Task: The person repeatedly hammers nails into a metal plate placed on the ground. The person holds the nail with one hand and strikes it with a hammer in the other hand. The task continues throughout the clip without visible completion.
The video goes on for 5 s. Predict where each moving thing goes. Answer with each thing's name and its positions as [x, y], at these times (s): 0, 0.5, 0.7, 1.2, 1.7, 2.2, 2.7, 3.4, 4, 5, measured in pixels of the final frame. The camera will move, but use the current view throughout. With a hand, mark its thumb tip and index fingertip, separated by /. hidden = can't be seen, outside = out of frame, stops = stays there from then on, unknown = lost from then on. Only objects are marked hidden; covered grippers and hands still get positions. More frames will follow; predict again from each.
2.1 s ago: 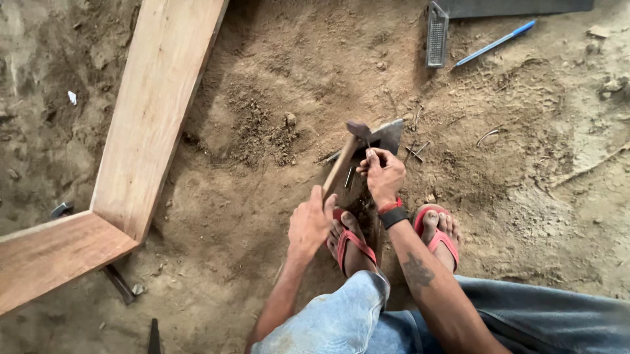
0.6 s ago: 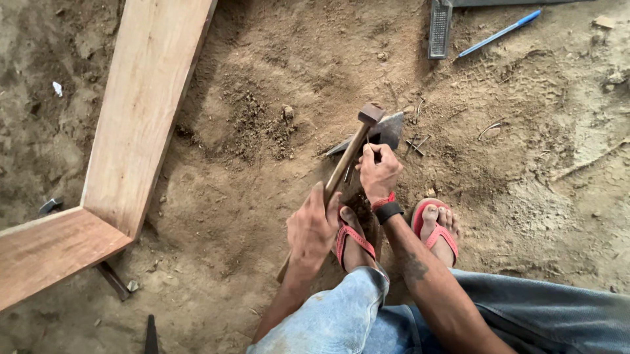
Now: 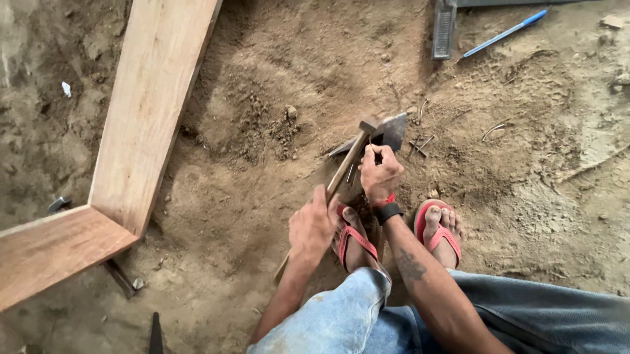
wooden-handled hammer: [340, 174] [341, 173] [342, 167] [339, 173] [341, 174] [335, 167] [328, 160] [337, 173] [327, 156] [342, 166]
left hand: [337, 196]/[324, 196] [338, 200]/[324, 192] [337, 201]/[322, 191] [333, 202]/[319, 192] [338, 196]/[324, 193] [332, 191]/[318, 188] [326, 187]/[310, 181] [334, 192]/[321, 193] [324, 186]/[310, 183] [330, 194]/[322, 186]

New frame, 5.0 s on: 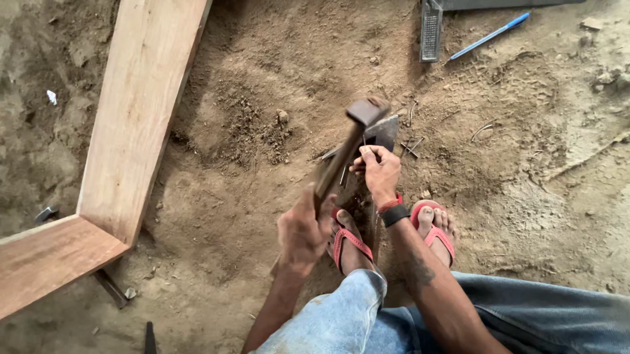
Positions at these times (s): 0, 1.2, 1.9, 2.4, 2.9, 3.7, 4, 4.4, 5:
wooden-handled hammer: [335, 169] [331, 176] [334, 171] [331, 170] [312, 174] [322, 168] [322, 170] [321, 167] [301, 146]
metal nail: [364, 142] [363, 143] [364, 142] [362, 141] [437, 119] [502, 102] stops
metal nail: [415, 145] [415, 145] [415, 145] [415, 145] [415, 145] [425, 130] [369, 137] [362, 139] [364, 139]
left hand: [323, 197]/[316, 189] [329, 193]/[315, 193] [331, 193]/[316, 189] [330, 192]/[317, 193] [315, 194]/[310, 202] [325, 191]/[318, 194] [324, 191]/[315, 195] [322, 197]/[312, 196] [316, 184]/[295, 165]
right hand: [365, 147]/[361, 148] [364, 147]/[361, 150] [364, 148]/[357, 150] [365, 146]/[358, 149] [433, 119]/[430, 122] [434, 116]/[431, 116] [372, 133]/[370, 128] [367, 143]/[366, 143] [369, 143]/[368, 144]

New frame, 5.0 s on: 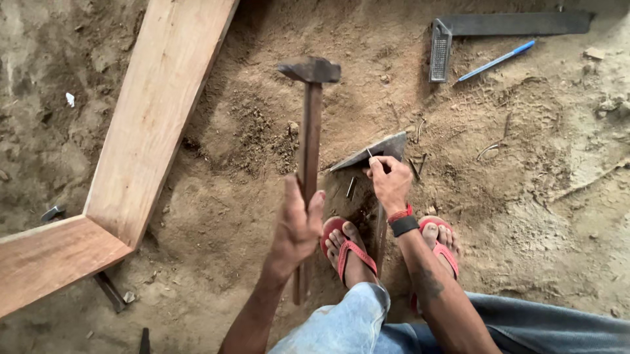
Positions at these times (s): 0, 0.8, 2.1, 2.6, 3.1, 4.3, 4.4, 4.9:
wooden-handled hammer: [310, 157] [316, 166] [323, 174] [333, 183] [346, 189] [336, 190] [340, 185] [339, 185]
left hand: [323, 195]/[303, 175] [317, 199]/[313, 193] [327, 206]/[319, 197] [336, 213]/[328, 211] [341, 216]/[329, 209] [333, 213]/[325, 203] [334, 214]/[323, 207] [333, 213]/[322, 208]

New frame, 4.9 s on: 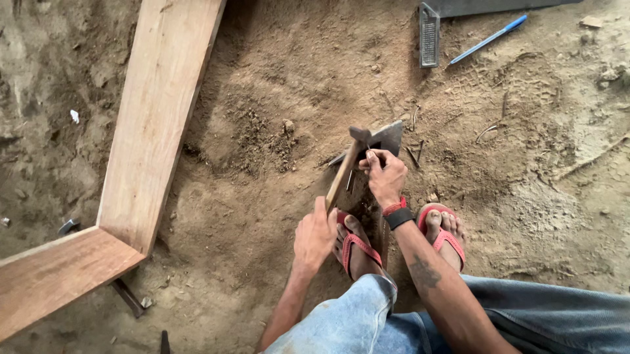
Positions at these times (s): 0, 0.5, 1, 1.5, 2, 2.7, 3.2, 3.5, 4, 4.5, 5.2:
wooden-handled hammer: [341, 179] [332, 177] [327, 167] [332, 164] [332, 166] [340, 178] [341, 177] [338, 178] [334, 176] [340, 178] [325, 164]
left hand: [337, 207]/[325, 204] [331, 208]/[320, 204] [325, 203]/[318, 201] [327, 203]/[320, 195] [327, 204]/[323, 196] [336, 206]/[322, 196] [338, 207]/[328, 203] [336, 206]/[324, 199] [330, 208]/[319, 198] [336, 206]/[324, 203] [323, 201]/[316, 196]

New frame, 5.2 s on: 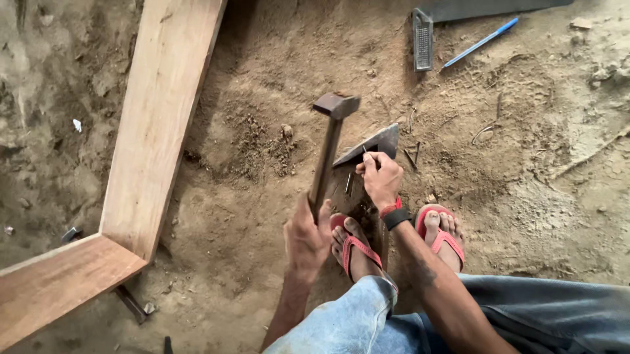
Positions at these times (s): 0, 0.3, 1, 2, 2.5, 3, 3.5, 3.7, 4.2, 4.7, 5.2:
wooden-handled hammer: [324, 167] [333, 179] [337, 179] [340, 184] [336, 182] [343, 186] [336, 179] [340, 186] [343, 189] [343, 188] [336, 180]
left hand: [323, 204]/[316, 200] [332, 207]/[319, 203] [333, 208]/[322, 199] [336, 214]/[324, 211] [335, 217]/[324, 211] [340, 211]/[328, 209] [335, 207]/[323, 204] [335, 211]/[322, 203] [342, 212]/[327, 201] [341, 211]/[328, 205] [336, 208]/[322, 205]

